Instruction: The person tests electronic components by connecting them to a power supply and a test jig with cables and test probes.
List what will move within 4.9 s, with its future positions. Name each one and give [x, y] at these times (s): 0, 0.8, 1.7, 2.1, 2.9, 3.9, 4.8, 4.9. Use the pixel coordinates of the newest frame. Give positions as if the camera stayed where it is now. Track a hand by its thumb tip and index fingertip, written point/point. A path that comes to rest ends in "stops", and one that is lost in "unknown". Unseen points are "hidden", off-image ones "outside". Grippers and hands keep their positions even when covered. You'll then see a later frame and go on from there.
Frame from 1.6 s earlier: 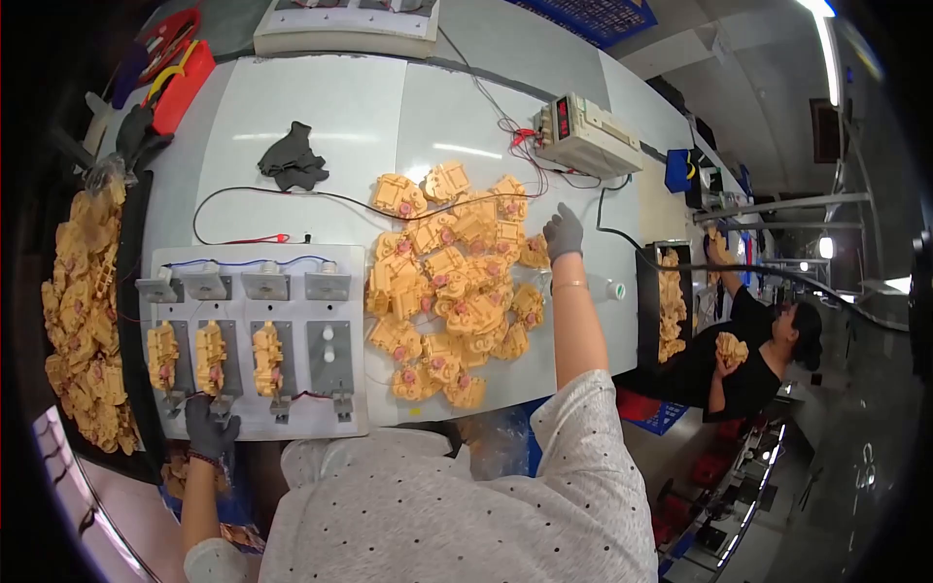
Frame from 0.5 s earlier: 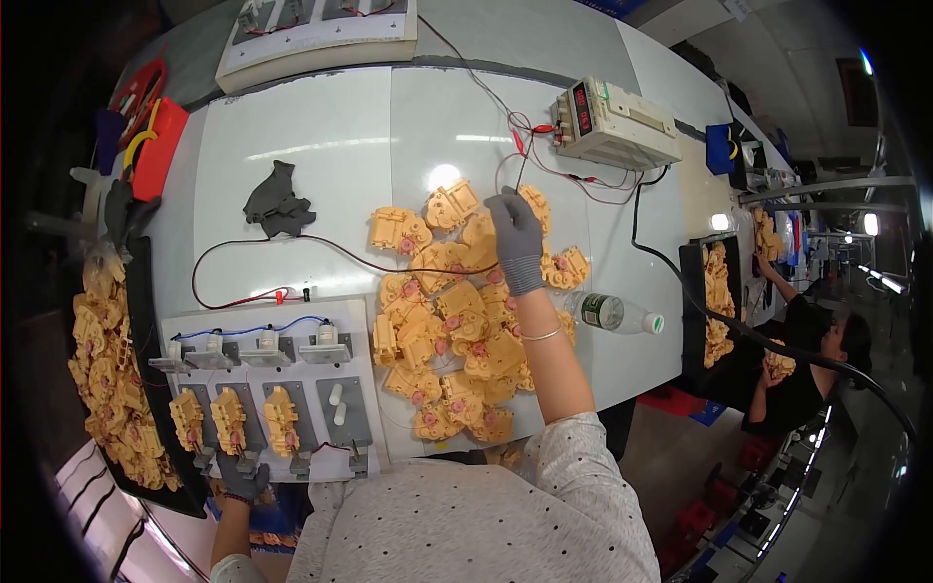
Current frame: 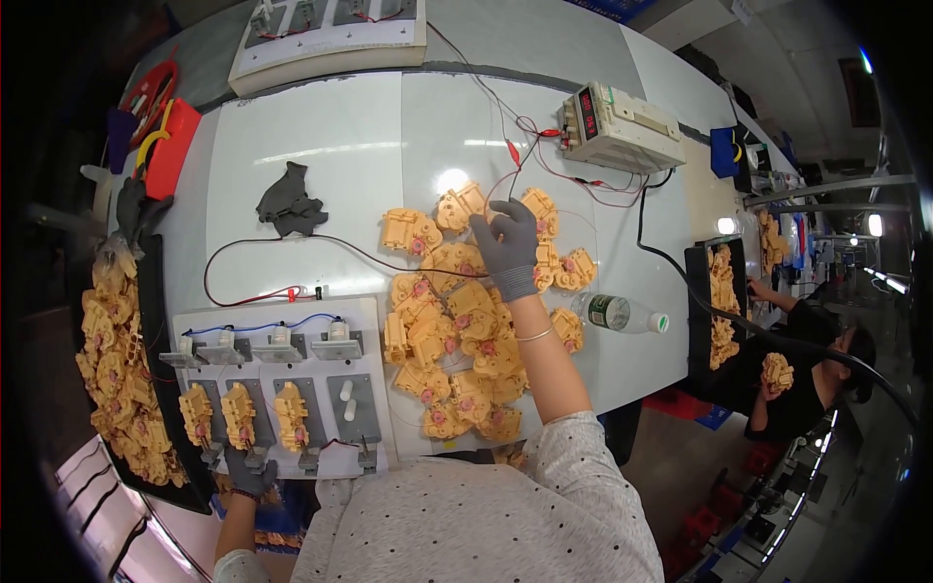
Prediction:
red test lead with probes: [598, 185] [598, 185] [598, 185] [598, 185] [598, 185] [622, 175] [674, 231] [690, 225]
yellow plastic component with pink gear: [410, 230] [410, 230] [410, 230] [403, 225] [437, 233] stops
right hand: [478, 221]/[490, 229] [526, 186]/[516, 179] [436, 164]/[443, 154] [407, 231]/[397, 207] [476, 281]/[482, 266] [629, 185]/[632, 192] [759, 117]/[713, 70] [784, 138]/[740, 82]

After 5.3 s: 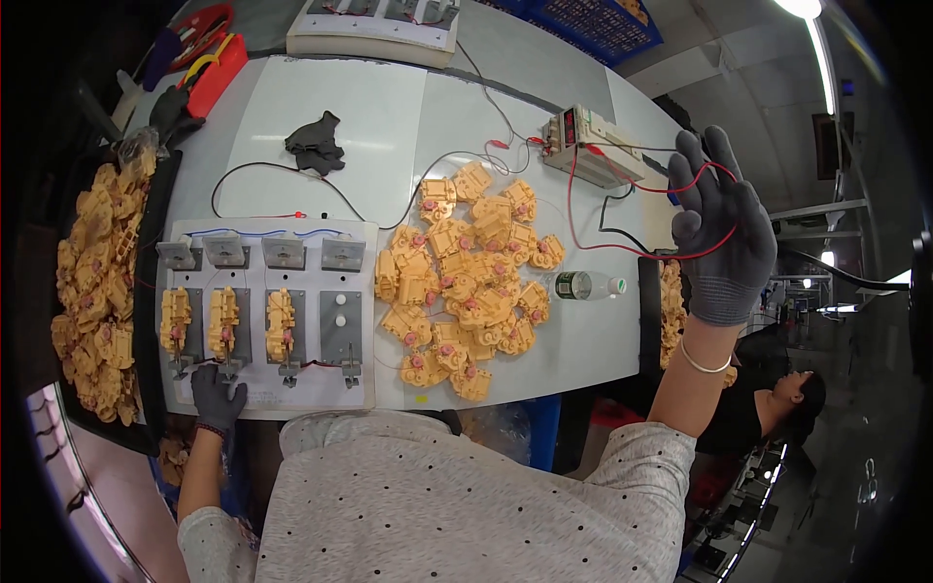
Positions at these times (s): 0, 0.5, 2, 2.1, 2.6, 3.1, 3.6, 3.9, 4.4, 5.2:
red test lead with probes: [656, 255] [623, 318] [451, 288] [444, 287] [462, 292] [457, 276] [462, 258] [464, 258] [464, 262] [476, 266]
left hand: [240, 385]/[226, 374] [301, 401]/[296, 403] [430, 232]/[413, 225] [425, 228]/[410, 223] [446, 285]/[455, 276] [477, 279]/[474, 285] [468, 269]/[467, 273] [467, 268]/[465, 274] [465, 282]/[462, 287] [480, 305]/[476, 311]
right hand: [748, 192]/[710, 131] [702, 303]/[695, 249] [510, 330]/[502, 313] [500, 329]/[491, 312] [456, 338]/[451, 309] [488, 254]/[491, 248] [472, 255]/[470, 244] [493, 239]/[480, 240] [493, 235]/[482, 238] [519, 236]/[507, 237]

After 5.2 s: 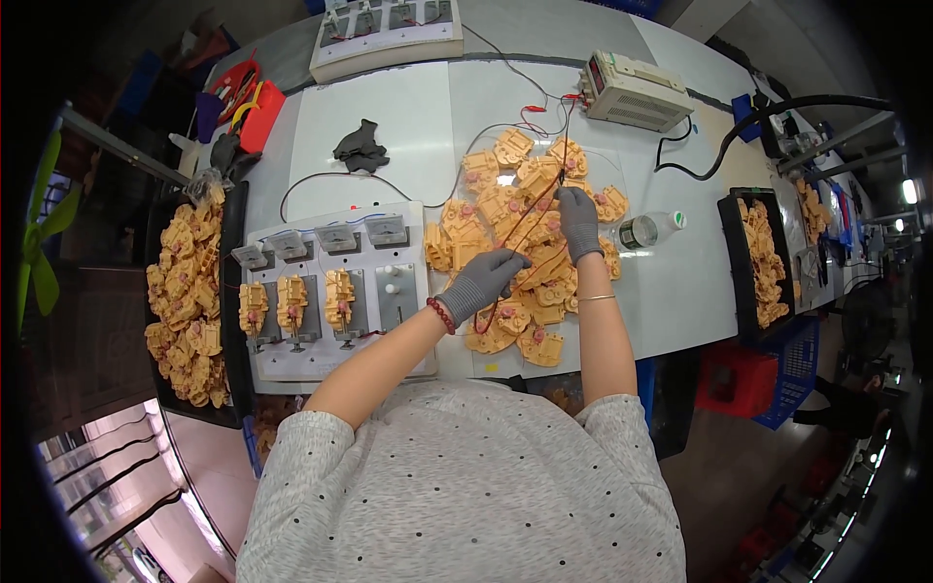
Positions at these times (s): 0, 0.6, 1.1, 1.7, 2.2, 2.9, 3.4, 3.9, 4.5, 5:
red test lead with probes: [525, 226] [534, 221] [531, 216] [534, 227] [544, 231] [565, 226] [594, 152] [572, 129] [585, 137] [585, 137]
left hand: [522, 259]/[526, 269] [519, 254]/[524, 261] [518, 255]/[521, 261] [525, 279]/[529, 280] [528, 290]/[531, 288] [536, 304]/[539, 280] [494, 313]/[496, 306] [469, 300]/[474, 293] stops
right hand: [563, 189]/[555, 194] [573, 184]/[564, 192] [572, 196]/[563, 203] [578, 186]/[564, 193] [589, 186]/[581, 193] [639, 165]/[622, 157] [622, 91]/[626, 89] [588, 145]/[584, 136] [526, 127]/[530, 127] [528, 124]/[535, 125]

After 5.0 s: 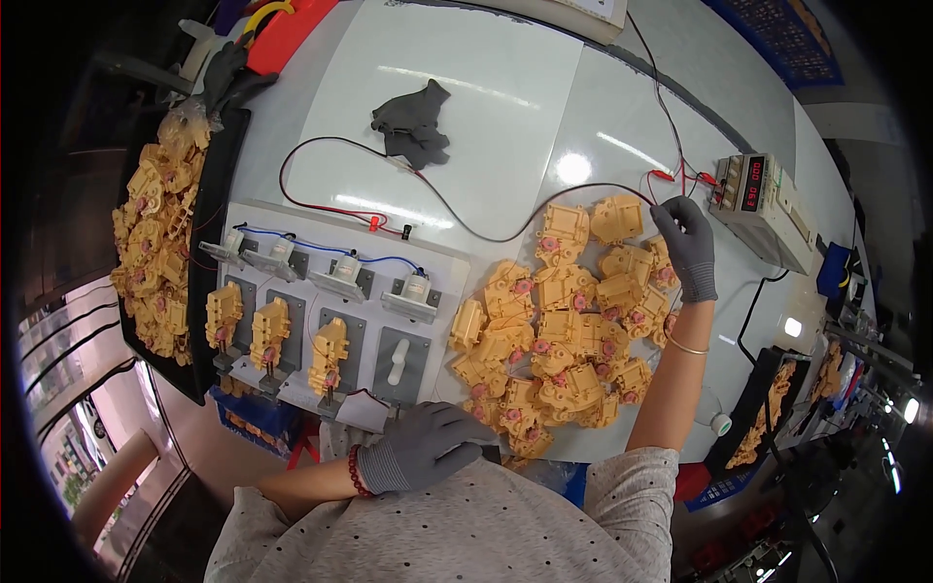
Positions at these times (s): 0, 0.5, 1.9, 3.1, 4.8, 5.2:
red and black power cable: [506, 240] [518, 206] [521, 223] stops
red test lead with probes: [674, 299] [698, 262] [705, 265] stops
white test jig with four empty slots: [561, 12] [561, 12] outside outside outside outside
left hand: [477, 451]/[491, 435] [463, 455]/[481, 439] [562, 165]/[564, 122] [572, 168]/[576, 126] [555, 168]/[559, 128] [554, 167]/[561, 128]
right hand: [655, 211]/[660, 212] [720, 248]/[711, 237] [595, 12]/[604, 7] [600, 7]/[603, 10] [566, 16]/[569, 32] outside

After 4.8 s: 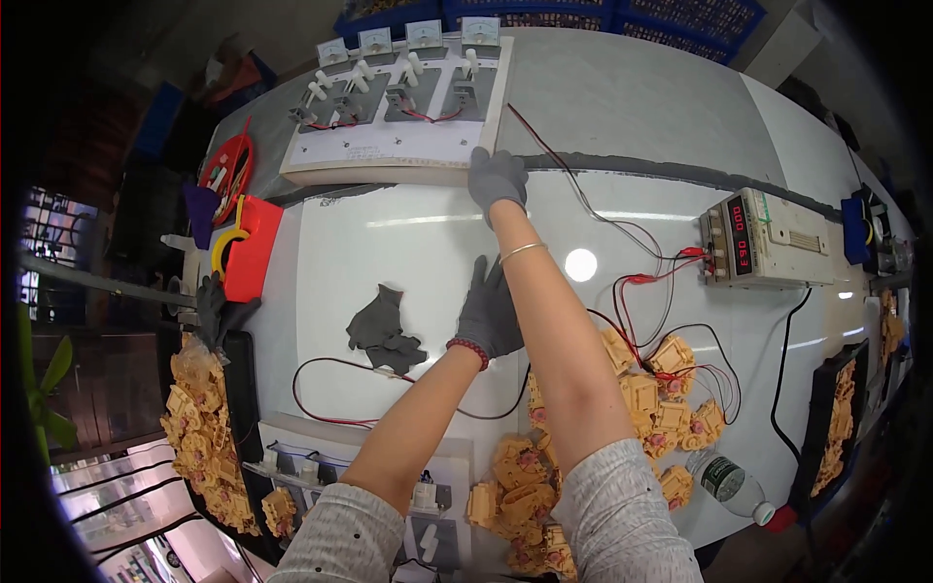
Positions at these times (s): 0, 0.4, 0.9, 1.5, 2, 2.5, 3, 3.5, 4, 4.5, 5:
red and black power cable: [503, 415] [503, 415] [503, 415] [503, 415] [503, 415] [503, 415] [503, 415] [469, 385] [533, 320] [480, 268] [498, 278]
red test lead with probes: [707, 372] [707, 372] [707, 372] [707, 372] [707, 372] [700, 372] [723, 415] [725, 459] [721, 469] [719, 490] [709, 517]
white test jig with four empty slots: [398, 111] [399, 113] [455, 139] [409, 142] [396, 219] stops
left hand: [533, 320]/[525, 274] [531, 320]/[526, 275] [537, 320]/[536, 280] [533, 318]/[536, 283] [529, 315]/[528, 271] [533, 300]/[520, 246] [538, 298]/[536, 249] [676, 321]/[659, 313] [545, 154]/[547, 166] [547, 111]/[534, 108] [587, 559]/[647, 540]
right hand: [483, 149]/[497, 161] [459, 115]/[476, 112] [426, 209]/[442, 203] [332, 280]/[342, 216] [383, 297]/[400, 286] [615, 347]/[620, 342] [742, 410]/[733, 405] [776, 434]/[768, 405] [783, 443]/[773, 408] [785, 454]/[775, 412] [782, 506]/[792, 417]

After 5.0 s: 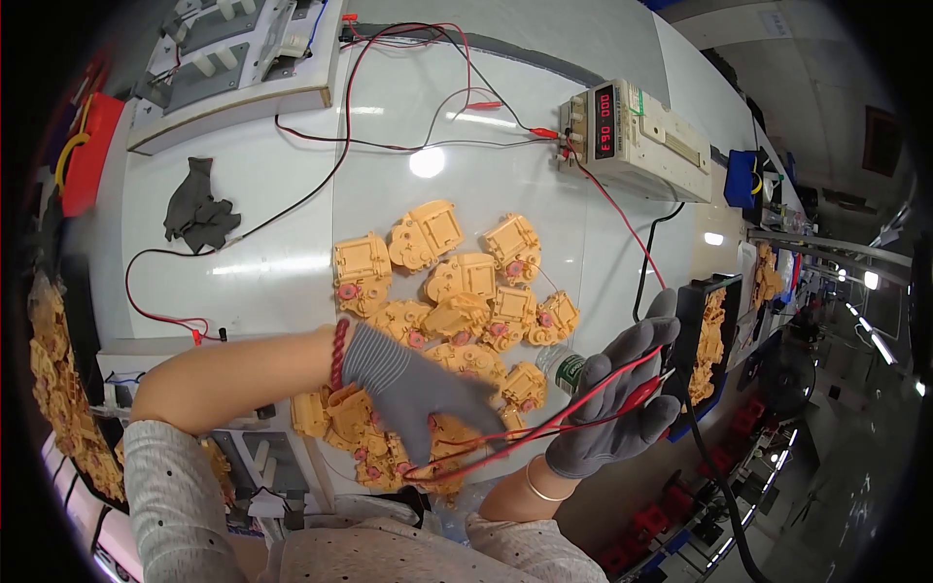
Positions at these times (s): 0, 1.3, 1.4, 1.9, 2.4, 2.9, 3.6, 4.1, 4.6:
red and black power cable: [341, 157] [341, 157] [341, 157] [341, 157] [341, 157] [341, 157] [341, 157] [298, 211] [230, 282]
red test lead with probes: [569, 415] [448, 494] [451, 496] [457, 499] [439, 512] [438, 510] [484, 495] [479, 463] [489, 464]
left hand: [427, 465]/[497, 441] [407, 563]/[387, 522] [415, 548]/[406, 521] [423, 575]/[415, 565] [418, 568]/[408, 554] [421, 581]/[416, 563] [393, 503]/[388, 472] [389, 194]/[355, 152] [166, 490]/[161, 434]
right hand: [665, 404]/[664, 297] [471, 496]/[444, 466] [477, 509]/[455, 475] [524, 520]/[506, 512] [508, 525]/[481, 518] [499, 535]/[486, 509] [562, 547]/[560, 551] [577, 527]/[569, 529] [591, 519]/[581, 526]

